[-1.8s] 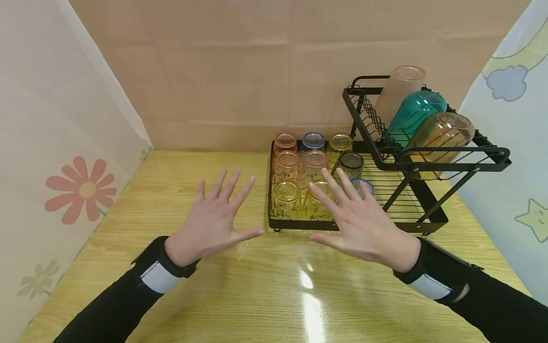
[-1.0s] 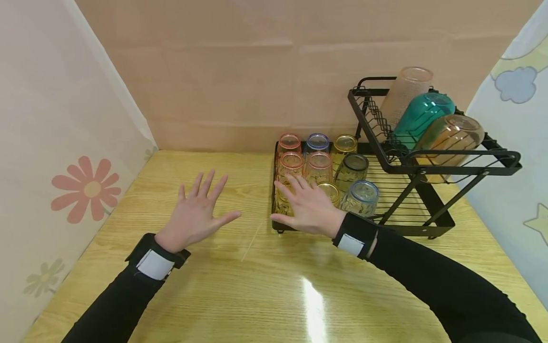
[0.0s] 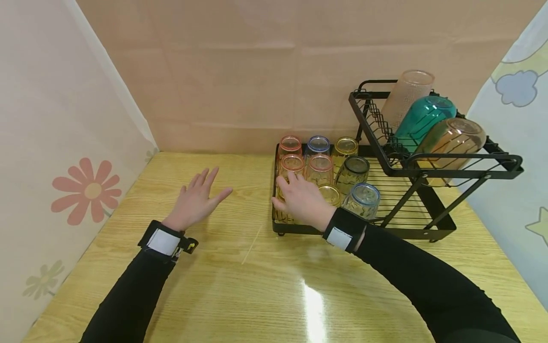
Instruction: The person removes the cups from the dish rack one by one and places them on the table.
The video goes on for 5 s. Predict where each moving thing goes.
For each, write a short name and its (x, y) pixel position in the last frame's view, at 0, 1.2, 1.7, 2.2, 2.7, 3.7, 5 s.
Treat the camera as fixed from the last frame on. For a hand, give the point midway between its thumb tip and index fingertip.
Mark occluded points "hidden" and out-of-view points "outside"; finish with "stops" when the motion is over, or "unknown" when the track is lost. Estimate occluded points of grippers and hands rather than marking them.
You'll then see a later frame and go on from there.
yellow glass cup: (289, 203) (235, 161) (214, 165) (215, 166) (202, 175) (170, 173) (166, 172)
left hand: (225, 179) (202, 155) (198, 163) (200, 155) (190, 160) (166, 162) (218, 148)
right hand: (281, 193) (241, 146) (223, 152) (225, 158) (241, 186) (273, 170) (282, 165)

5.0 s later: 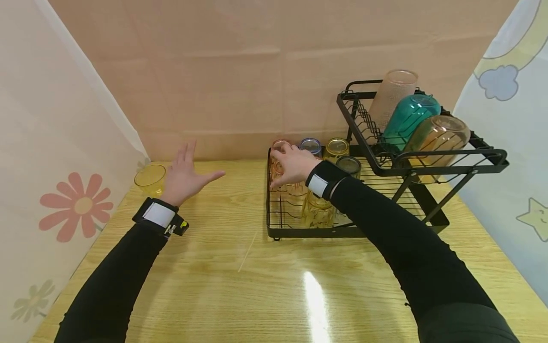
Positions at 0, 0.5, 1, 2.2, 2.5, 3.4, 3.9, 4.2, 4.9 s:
pink glass cup: (281, 173) (280, 174) (280, 174) (266, 160) (253, 159) (223, 170) (219, 178) (213, 183) (199, 182)
left hand: (209, 155) (236, 161) (246, 164) (244, 152) (228, 154) (201, 163) (206, 165) (198, 165) (199, 168)
right hand: (273, 169) (275, 174) (276, 174) (271, 154) (257, 155) (225, 165) (232, 176) (248, 183) (275, 176)

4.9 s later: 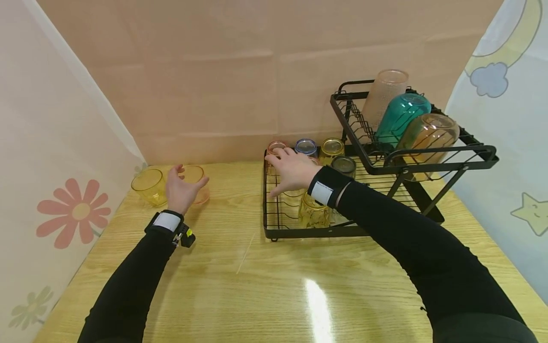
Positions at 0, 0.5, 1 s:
right hand: (270, 177) (275, 166) (274, 153)

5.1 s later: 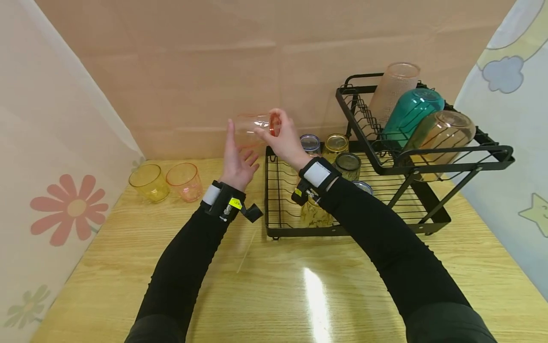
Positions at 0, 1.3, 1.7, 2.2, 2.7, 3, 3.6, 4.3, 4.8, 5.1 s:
pink glass cup: (258, 128) (218, 175) (223, 179) (226, 180) (222, 178) stops
yellow glass cup: (316, 211) (316, 211) (316, 211) (316, 211) (316, 211) (316, 211) (316, 211) (316, 211) (316, 207) (316, 199)
left hand: (237, 134) (210, 157) (222, 161) (226, 165) (220, 166) (220, 166) (222, 151) (250, 162) (274, 182) (281, 186)
right hand: (264, 119) (248, 186) (263, 187) (279, 191) (298, 197) (302, 200) (303, 200) (305, 199) (305, 200) (305, 191)

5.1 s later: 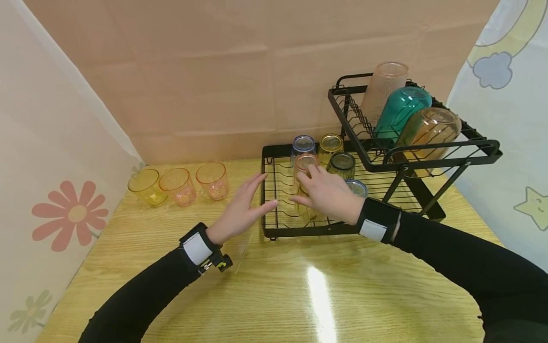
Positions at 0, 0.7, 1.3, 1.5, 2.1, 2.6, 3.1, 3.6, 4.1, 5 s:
yellow glass cup: (307, 198) (272, 183) (248, 173) (234, 171) (224, 177) (234, 178) (239, 178) (241, 178) stops
left hand: (275, 186) (242, 170) (215, 173) (209, 173) (210, 166) (229, 166) (241, 167) (245, 166) stops
right hand: (299, 191) (278, 163) (262, 151) (248, 152) (234, 162) (258, 192) (283, 206) (301, 195) (301, 188) (298, 172)

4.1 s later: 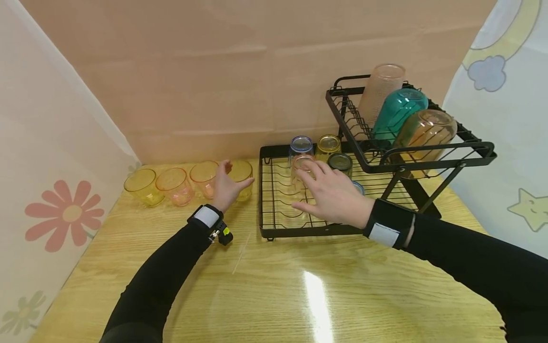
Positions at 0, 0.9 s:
right hand: (298, 188) (295, 172)

